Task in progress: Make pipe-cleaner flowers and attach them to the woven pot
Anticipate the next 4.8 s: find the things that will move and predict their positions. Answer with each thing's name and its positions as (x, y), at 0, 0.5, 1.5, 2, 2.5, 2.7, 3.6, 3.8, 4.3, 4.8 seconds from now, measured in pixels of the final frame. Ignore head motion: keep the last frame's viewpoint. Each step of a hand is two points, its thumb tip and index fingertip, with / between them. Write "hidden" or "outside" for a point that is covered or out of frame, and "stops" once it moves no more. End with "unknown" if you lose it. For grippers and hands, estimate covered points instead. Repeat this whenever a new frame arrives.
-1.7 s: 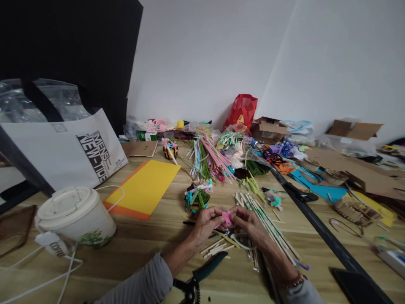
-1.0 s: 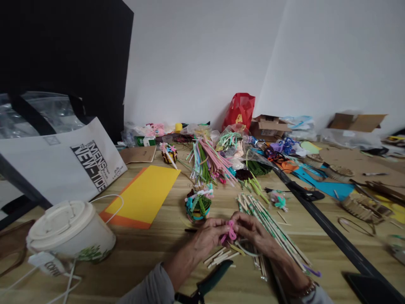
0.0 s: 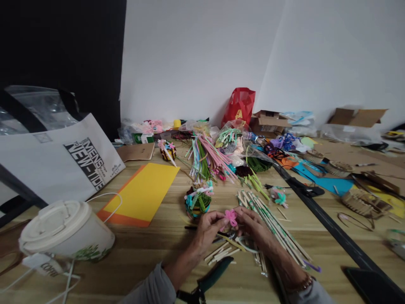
left hand: (231, 219)/(230, 223) (231, 219)/(230, 225) (236, 225)/(232, 232) (232, 220)/(228, 234) (231, 223)/(231, 225) (231, 221)/(230, 223) (234, 223)/(232, 226) (228, 216)/(231, 223) (233, 222)/(232, 222) (229, 217)/(228, 219)
right hand: (237, 212)/(232, 220) (235, 216)/(233, 220) (233, 221)/(232, 223) stops

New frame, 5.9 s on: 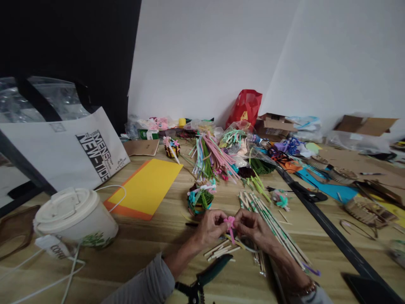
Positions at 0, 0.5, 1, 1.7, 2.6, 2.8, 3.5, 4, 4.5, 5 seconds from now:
right hand: (233, 223)/(238, 229) (234, 219)/(234, 222) (231, 220)/(235, 226) (233, 217)/(233, 222) (235, 214)/(235, 221) (236, 214)/(233, 219) (231, 223)/(232, 228) (237, 212)/(235, 223) (230, 221)/(230, 226) (232, 222)/(232, 228)

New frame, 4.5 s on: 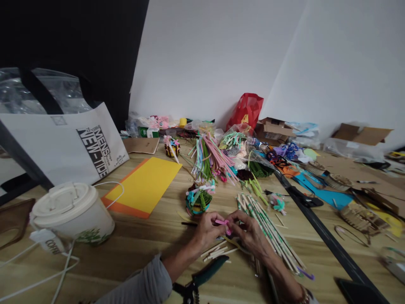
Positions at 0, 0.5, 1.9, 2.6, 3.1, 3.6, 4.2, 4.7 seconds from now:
left hand: (231, 227)/(226, 227) (233, 229)/(227, 230) (230, 218)/(228, 222) (229, 216)/(226, 222) (230, 218)/(228, 221) (232, 221)/(228, 220) (230, 220)/(226, 222) (229, 220)/(226, 223)

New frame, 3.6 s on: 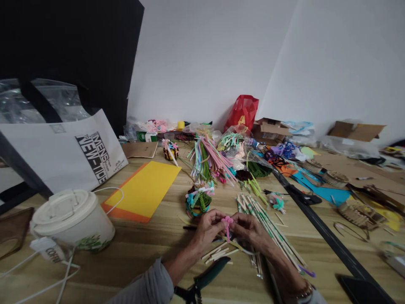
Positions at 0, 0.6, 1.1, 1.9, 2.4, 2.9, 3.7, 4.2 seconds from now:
right hand: (230, 224)/(229, 230) (229, 222)/(228, 230) (229, 220)/(229, 229) (235, 214)/(232, 222) (231, 219)/(232, 226) (228, 223)/(230, 233) (233, 217)/(236, 229) (233, 217)/(235, 231)

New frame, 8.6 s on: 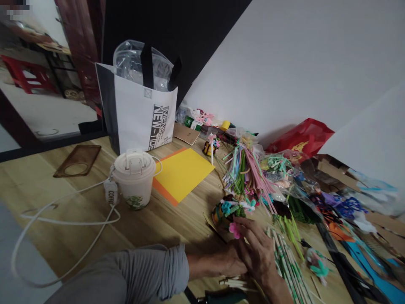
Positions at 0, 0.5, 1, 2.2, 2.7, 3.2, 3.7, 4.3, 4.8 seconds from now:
pink pipe-cleaner flower: (235, 229) (235, 229) (244, 222) (239, 223) (237, 213) (233, 212) stops
right hand: (240, 235)/(233, 226) (241, 237)/(233, 226) (246, 226)/(240, 218) (242, 226)/(235, 221) (242, 216)/(239, 216) (239, 215)/(239, 219) (240, 215)/(240, 222) (240, 213)/(238, 217) (239, 215)/(234, 219)

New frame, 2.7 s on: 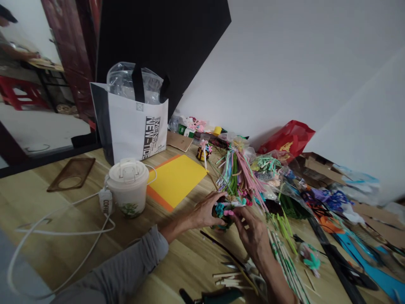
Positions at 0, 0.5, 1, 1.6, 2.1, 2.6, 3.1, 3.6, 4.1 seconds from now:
left hand: (225, 228)/(228, 194) (224, 226)/(228, 194) (225, 226)/(227, 194) (224, 225)/(227, 194) (226, 226)/(226, 194) (226, 223)/(225, 194) (227, 223)/(226, 193) (227, 224)/(226, 193) (228, 216)/(227, 193)

